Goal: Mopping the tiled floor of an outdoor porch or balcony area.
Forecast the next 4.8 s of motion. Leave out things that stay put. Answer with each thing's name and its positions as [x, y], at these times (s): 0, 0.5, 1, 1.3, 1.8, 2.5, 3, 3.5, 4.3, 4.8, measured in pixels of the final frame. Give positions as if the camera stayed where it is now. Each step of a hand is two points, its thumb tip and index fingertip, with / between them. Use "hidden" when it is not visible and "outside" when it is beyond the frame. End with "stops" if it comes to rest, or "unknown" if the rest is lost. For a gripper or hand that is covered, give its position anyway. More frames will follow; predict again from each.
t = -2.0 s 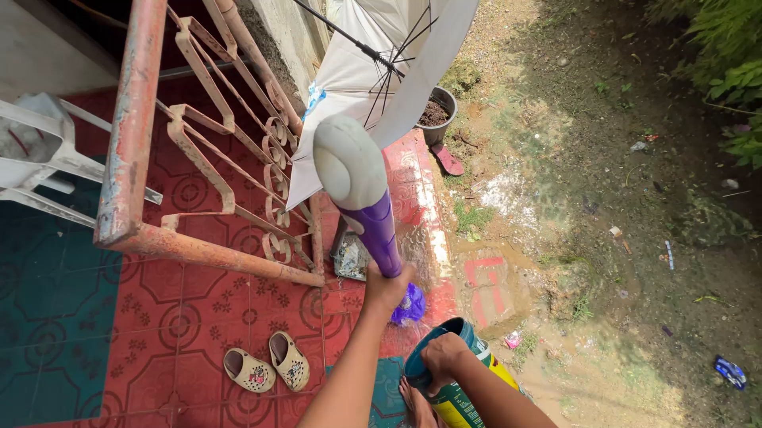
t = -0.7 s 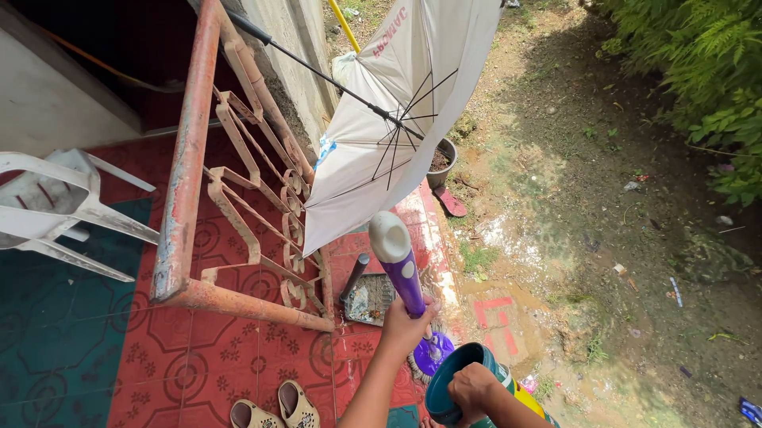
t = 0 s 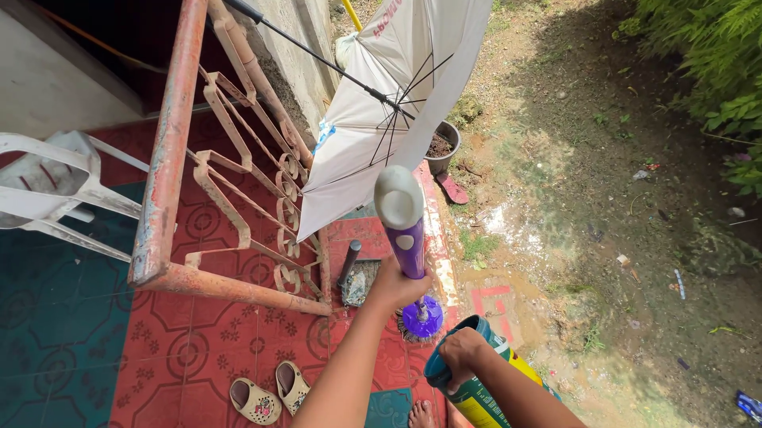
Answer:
purple spin mop: [412, 271] [420, 283] [386, 280] [410, 295] [407, 291] [422, 329] [371, 395] outside outside outside
green and yellow water can: [480, 378] [481, 405] [485, 416] [489, 422] [504, 426] [504, 408] outside outside outside outside
left hand: [429, 273]/[424, 271] [434, 291]/[435, 291] [401, 276]/[403, 286] [418, 317]/[429, 303] [421, 287]/[417, 294] [432, 350]/[436, 338] [396, 403]/[391, 394] outside outside outside
right hand: [457, 394]/[463, 367] [455, 423]/[462, 394] [455, 420]/[457, 389] outside/[460, 398] outside/[471, 396] [478, 415]/[478, 389] outside/[449, 399] outside outside outside

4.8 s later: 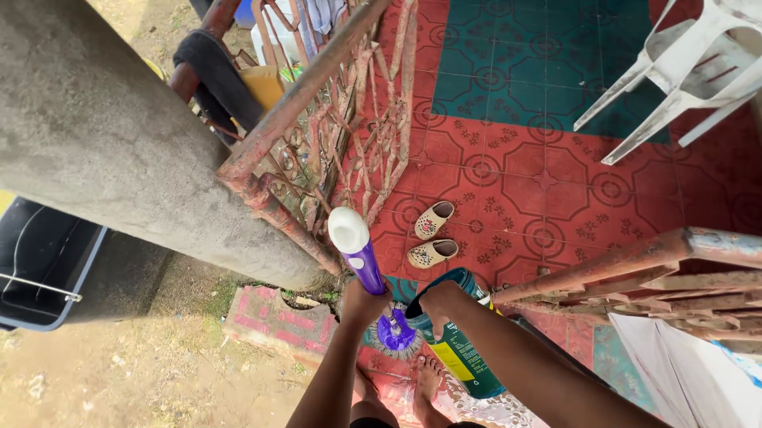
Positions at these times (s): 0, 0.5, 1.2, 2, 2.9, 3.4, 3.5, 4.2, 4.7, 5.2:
purple spin mop: [371, 283] [227, 335] [96, 307] [8, 207] [353, 179] [341, 176] [347, 200] [346, 166] [361, 203] [358, 182]
green and yellow water can: [462, 339] [379, 338] [242, 268] hidden [57, 169] hidden hidden hidden hidden hidden
left hand: [388, 287]/[384, 285] [261, 329]/[259, 334] [120, 297]/[125, 310] [4, 188]/outside [350, 188]/[354, 180] [354, 161]/[350, 168] [353, 184]/[353, 181] [354, 149]/[352, 152] [362, 185]/[363, 179] [365, 168]/[362, 168]
right hand: [442, 339]/[408, 315] [386, 363]/[377, 344] [254, 284]/[247, 273] [122, 265]/[133, 257] [351, 232]/[352, 223] [339, 221]/[336, 211] [345, 236]/[341, 227] [342, 216]/[340, 207] [355, 236]/[352, 225] [351, 216]/[350, 207]

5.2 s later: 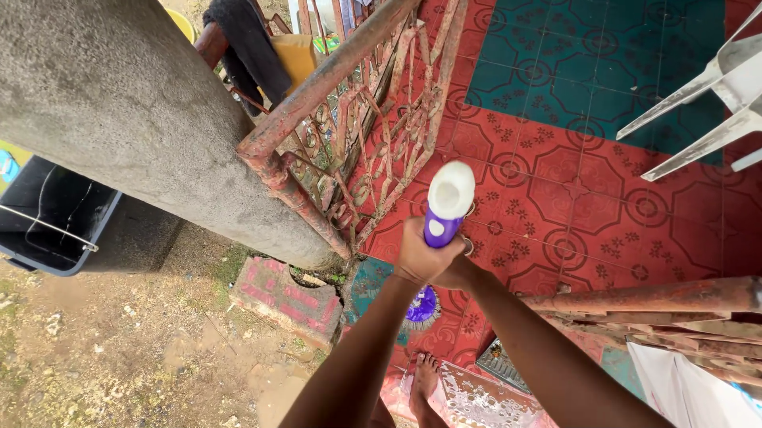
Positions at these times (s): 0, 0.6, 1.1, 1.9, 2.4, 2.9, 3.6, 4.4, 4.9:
purple spin mop: [437, 240] [431, 244] [437, 239] [442, 226] [441, 248] [445, 251] [439, 240] [444, 267] [458, 266]
left hand: [461, 239]/[456, 236] [454, 242]/[457, 236] [462, 239]/[459, 237] [465, 222]/[460, 221] [471, 252]/[457, 242] [461, 268]/[454, 266] [457, 243]/[445, 234] [461, 284]/[454, 284] [473, 283]/[463, 282]
right hand: [414, 269]/[412, 256] [410, 275]/[409, 263] [413, 271]/[414, 261] [420, 256]/[422, 246] [412, 273]/[415, 253] [415, 277]/[419, 271] [413, 273]/[423, 267] [423, 306]/[422, 300] [428, 305]/[426, 296]

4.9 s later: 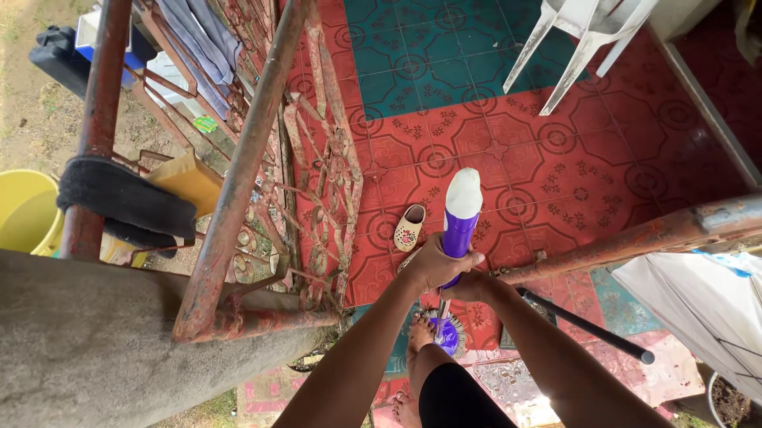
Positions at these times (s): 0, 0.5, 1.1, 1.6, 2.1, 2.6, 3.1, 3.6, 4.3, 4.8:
purple spin mop: [454, 250] [445, 247] [493, 276] [496, 249] [488, 249] [511, 282] [502, 282] [467, 248] [475, 206] [547, 128]
left hand: [480, 258]/[470, 263] [473, 246]/[462, 254] [532, 294]/[529, 287] [534, 253]/[537, 243] [513, 253]/[514, 251] [530, 312]/[540, 303] [522, 305]/[529, 301] [485, 263]/[492, 260] [509, 203]/[496, 188] [507, 95]/[518, 105]
right hand: [446, 298]/[439, 292] [430, 276]/[441, 274] [477, 316]/[474, 301] [477, 295]/[472, 281] [465, 279]/[468, 266] [487, 318]/[480, 302] [478, 306]/[476, 297] [455, 281]/[454, 273] [461, 238]/[459, 225] [527, 116]/[526, 136]

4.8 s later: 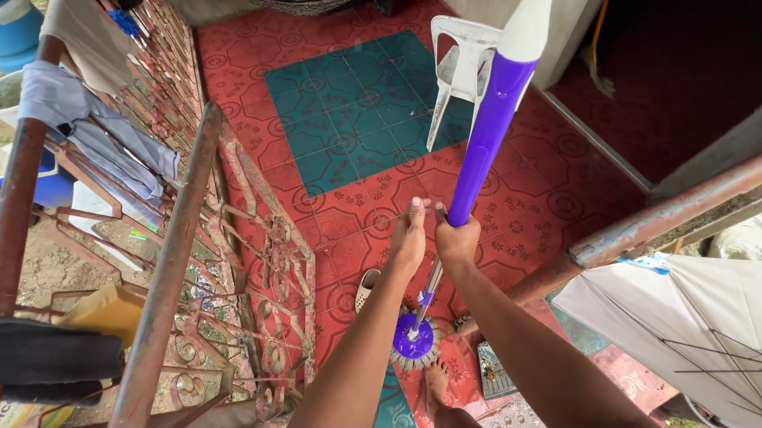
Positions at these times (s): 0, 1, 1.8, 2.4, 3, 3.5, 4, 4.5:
purple spin mop: [458, 214] [415, 155] [382, 171] [367, 198] [386, 177] [381, 165] [382, 178] [428, 148]
left hand: [415, 196]/[430, 197] [412, 161]/[393, 134] [386, 167]/[386, 157] [375, 194]/[375, 187] [390, 172]/[390, 166] [380, 162]/[379, 154] [387, 175]/[383, 170] [428, 138]/[427, 134]
right hand: [439, 206]/[442, 224] [396, 163]/[404, 165] [371, 198]/[378, 187] [361, 223]/[372, 224] [375, 205]/[378, 199] [369, 194]/[374, 186] [373, 213]/[377, 204] [414, 184]/[415, 179]

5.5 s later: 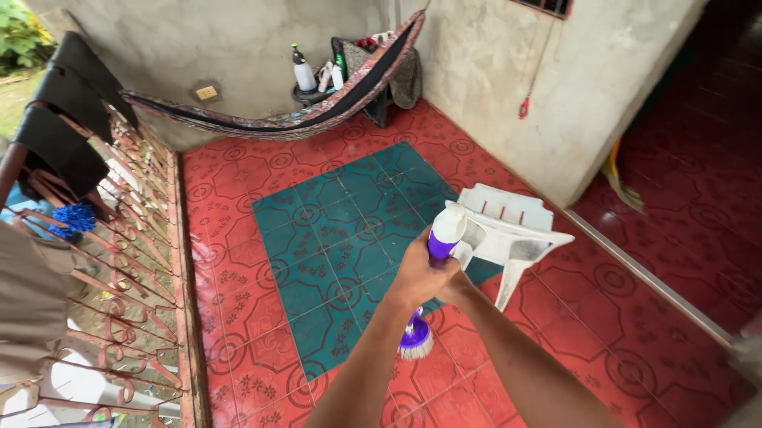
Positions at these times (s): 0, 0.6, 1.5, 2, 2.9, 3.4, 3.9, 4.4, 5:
purple spin mop: [436, 259] [384, 214] [388, 179] [395, 143] [413, 97] [414, 70] [420, 59] [434, 55] [428, 63]
left hand: [460, 251]/[453, 226] [388, 207]/[391, 186] [394, 169]/[399, 158] [399, 140]/[399, 141] [423, 95]/[420, 97] [415, 63]/[413, 65] [408, 44]/[412, 43] [432, 30]/[436, 31] [432, 26]/[432, 32]
right hand: [418, 276]/[419, 264] [382, 223]/[387, 216] [393, 173]/[392, 178] [403, 169]/[403, 171] [418, 108]/[414, 110] [405, 85]/[405, 83] [405, 74]/[407, 74] [427, 65]/[432, 68] [424, 78]/[427, 80]

